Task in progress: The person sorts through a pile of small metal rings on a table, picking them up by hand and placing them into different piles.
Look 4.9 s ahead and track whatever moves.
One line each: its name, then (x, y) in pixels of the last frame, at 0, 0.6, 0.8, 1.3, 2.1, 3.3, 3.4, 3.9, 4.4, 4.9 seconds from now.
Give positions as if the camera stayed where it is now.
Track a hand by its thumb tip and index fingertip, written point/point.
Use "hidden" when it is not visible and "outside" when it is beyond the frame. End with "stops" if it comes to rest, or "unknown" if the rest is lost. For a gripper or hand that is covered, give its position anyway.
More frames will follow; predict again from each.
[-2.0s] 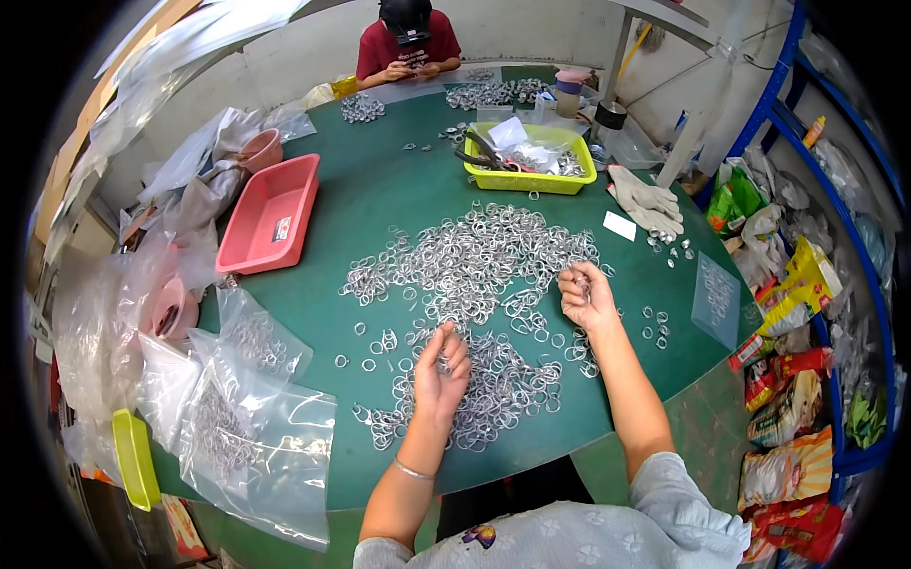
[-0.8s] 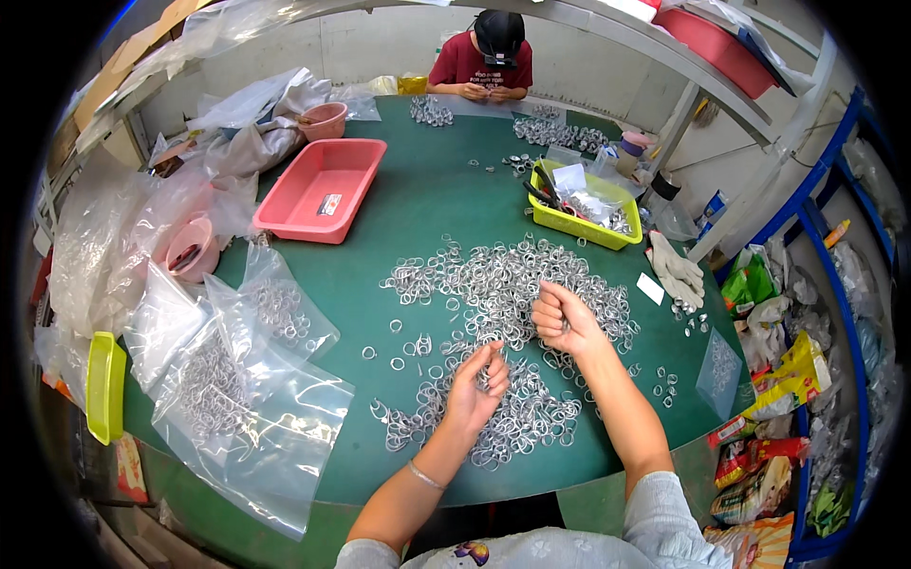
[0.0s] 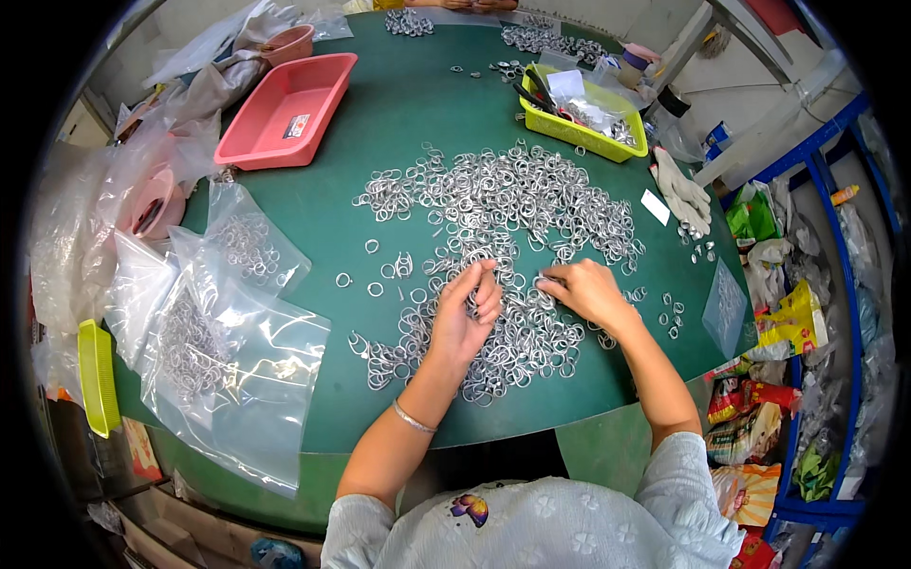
bunch of small metal rings: (473, 303) (473, 300) (467, 298) hidden hidden (475, 298) (475, 300) (493, 317) (495, 314) (489, 306)
bunch of small metal rings: hidden hidden hidden hidden (545, 248) (524, 231) (494, 214) (492, 211) stops
left hand: (473, 266)/(493, 264) (478, 268)/(490, 257) (471, 266)/(484, 253) (452, 256)/(472, 256) (469, 261)/(485, 256) (472, 262)/(496, 272) (478, 264)/(498, 276) (504, 281)/(518, 306) (506, 280)/(519, 303) (494, 268)/(512, 284)
right hand: (543, 286)/(549, 278) (486, 226)/(493, 221) (516, 289)/(524, 283) (505, 252)/(512, 244) (519, 251)/(527, 248) (494, 227)/(490, 226) (477, 218)/(474, 213) (466, 243)/(472, 242) (431, 207)/(438, 199) (498, 195)/(502, 204)

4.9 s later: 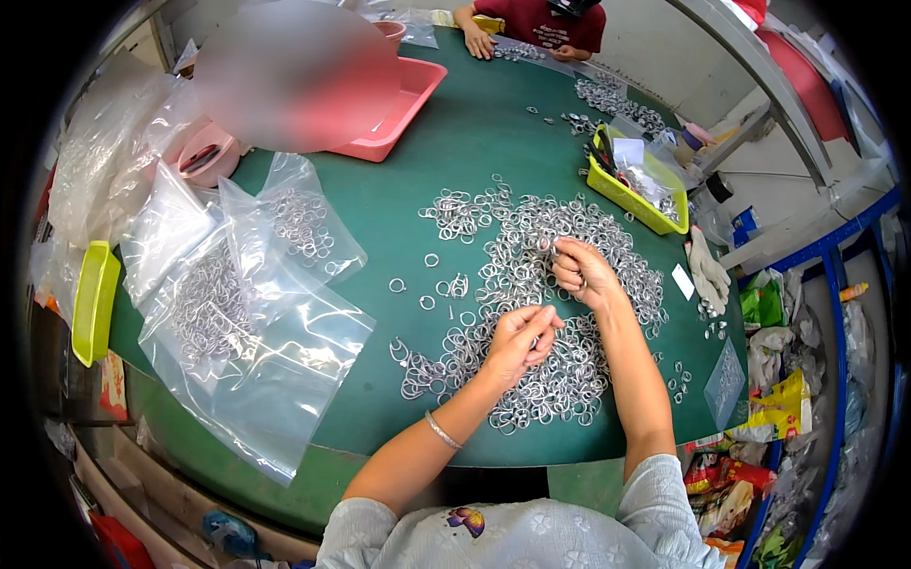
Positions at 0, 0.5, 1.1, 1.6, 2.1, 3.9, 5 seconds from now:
bunch of small metal rings: (549, 249) (579, 317) (592, 339) (594, 339) (592, 342) (591, 357) (590, 357)
left hand: (549, 308)/(559, 326) (559, 319)/(557, 303) (554, 335)/(555, 315) (553, 334)/(553, 324) (548, 329)/(551, 327) (560, 330)/(565, 335) (551, 326)/(558, 329)
right hand: (559, 241)/(562, 250) (585, 312)/(576, 320) (573, 329)/(564, 330) (581, 329)/(568, 332) (589, 325)/(570, 333) (588, 326)/(576, 332) (582, 330)/(573, 339)

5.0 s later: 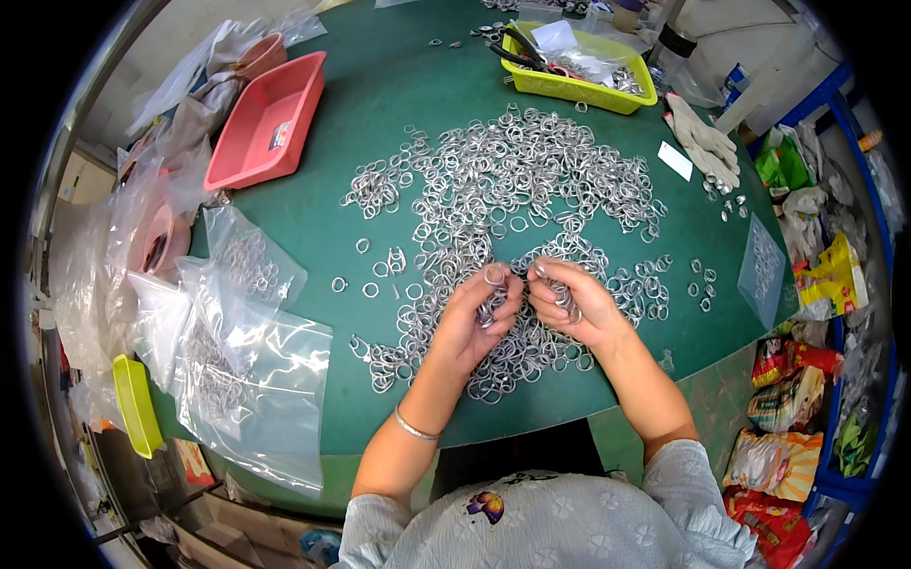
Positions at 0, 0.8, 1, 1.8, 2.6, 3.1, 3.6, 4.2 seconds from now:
bunch of small metal rings: (490, 306) (501, 321) (502, 318) (490, 304) (431, 280) (425, 288) (427, 280) (412, 277)
bunch of small metal rings: (561, 294) (552, 293) (561, 285) hidden (505, 186) (479, 192) (452, 198) (443, 195)
left hand: (496, 273)/(509, 274) (518, 286)/(530, 289) (518, 286)/(533, 292) (491, 265)/(511, 287) (419, 244)/(443, 248) (436, 260)/(457, 270) (410, 253)/(439, 251) (398, 253)/(417, 249)
right hand: (542, 264)/(532, 279) (526, 291)/(521, 271) (534, 284)/(534, 277) (490, 188)/(485, 180) (497, 157)/(489, 164) (423, 175)/(429, 174) (419, 184)/(420, 194) (427, 191)/(425, 195)

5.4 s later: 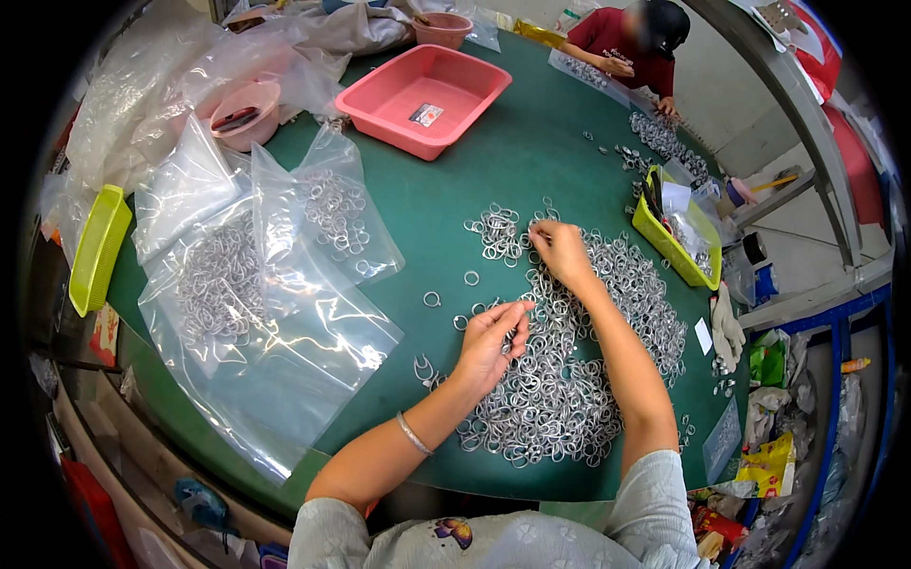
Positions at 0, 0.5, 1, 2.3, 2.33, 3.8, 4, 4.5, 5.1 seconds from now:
bunch of small metal rings: (508, 339) (515, 340) (514, 347) (502, 327) (503, 326) (498, 321) (498, 323) (506, 332) (504, 329)
bunch of small metal rings: (542, 238) (541, 234) (532, 236) (553, 267) (550, 273) (554, 306) (553, 312) (534, 277) (515, 245)
left hand: (519, 308)/(532, 306) (525, 312)/(539, 305) (524, 308)/(527, 334) (499, 296)/(518, 298) (499, 294)/(519, 298) (518, 306)/(525, 293) (510, 300)/(526, 299) (499, 296)/(518, 311) (501, 297)/(515, 306)
right hand: (532, 236)/(530, 231) (525, 240)/(523, 226) (520, 243)/(515, 226) (527, 278)/(527, 277) (525, 286)/(524, 284) (529, 307)/(529, 305) (527, 310)/(522, 301) (503, 261)/(510, 256) (500, 250)/(504, 237)

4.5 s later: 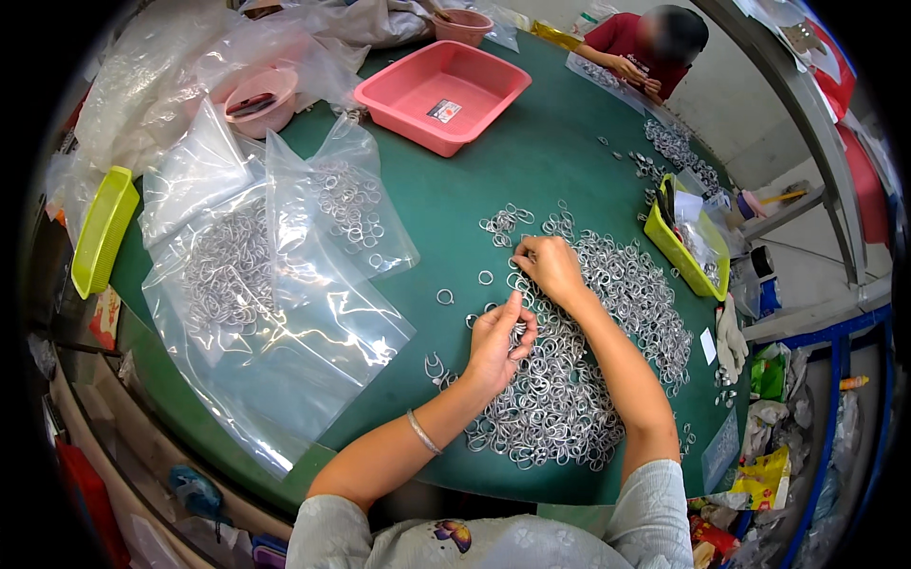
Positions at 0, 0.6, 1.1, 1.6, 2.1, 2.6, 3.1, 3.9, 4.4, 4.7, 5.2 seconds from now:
bunch of small metal rings: (518, 331) (516, 328) (513, 323) (508, 324) (495, 311) (494, 312) (491, 314) (497, 325) (503, 326) (505, 328) (508, 320)
bunch of small metal rings: (548, 278) (529, 245) (536, 246) (546, 288) (553, 290) (545, 299) (549, 300) (558, 328) (555, 327) stops
left hand: (513, 295)/(531, 311) (515, 296)/(528, 306) (509, 297)/(522, 292) (507, 292)/(514, 284) (514, 295)/(516, 281) (518, 298)/(516, 282) (515, 300)/(512, 288) (520, 309)/(519, 300) (529, 315)/(521, 297) (531, 316)/(525, 303) (530, 309)/(536, 295)
right hand: (516, 260)/(523, 255) (514, 249)/(518, 236) (515, 254)/(516, 241) (530, 267)/(521, 273) (529, 284)/(523, 283) (529, 281)/(521, 283) (526, 294)/(522, 284) (551, 297)/(527, 293) (545, 302)/(532, 305) (543, 306)/(532, 304) (548, 295)/(540, 301)

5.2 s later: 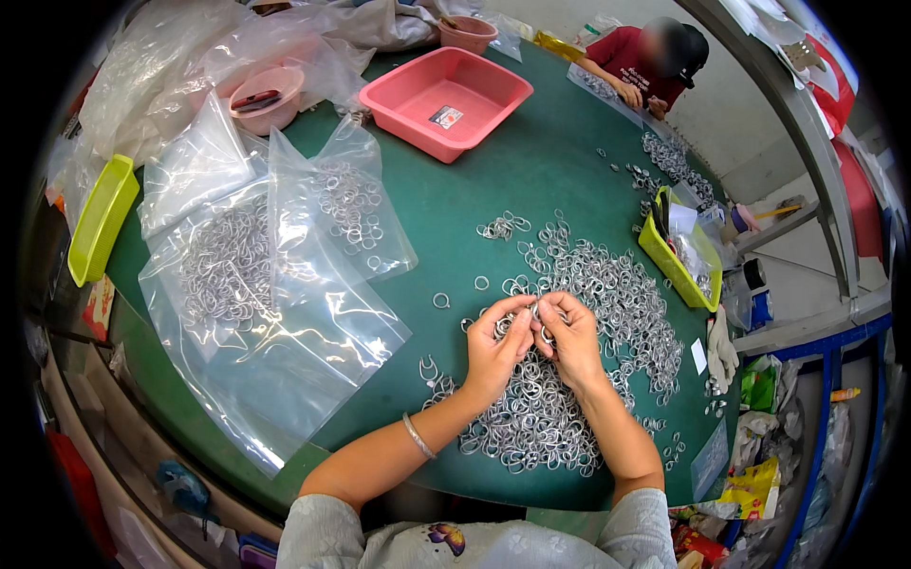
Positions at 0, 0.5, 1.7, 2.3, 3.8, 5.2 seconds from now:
bunch of small metal rings: (548, 327) (571, 309) hidden (540, 269) (512, 233) hidden
left hand: (526, 316)/(533, 302) (503, 306)/(525, 299) (499, 300)/(518, 318) (495, 298)/(513, 307) (485, 296)/(501, 299) (507, 303)/(521, 302)
right hand: (544, 302)/(536, 308) (581, 283)/(576, 293) (527, 250)/(534, 245) (517, 236)/(508, 248) (493, 238)/(495, 238) (507, 230)/(517, 230)

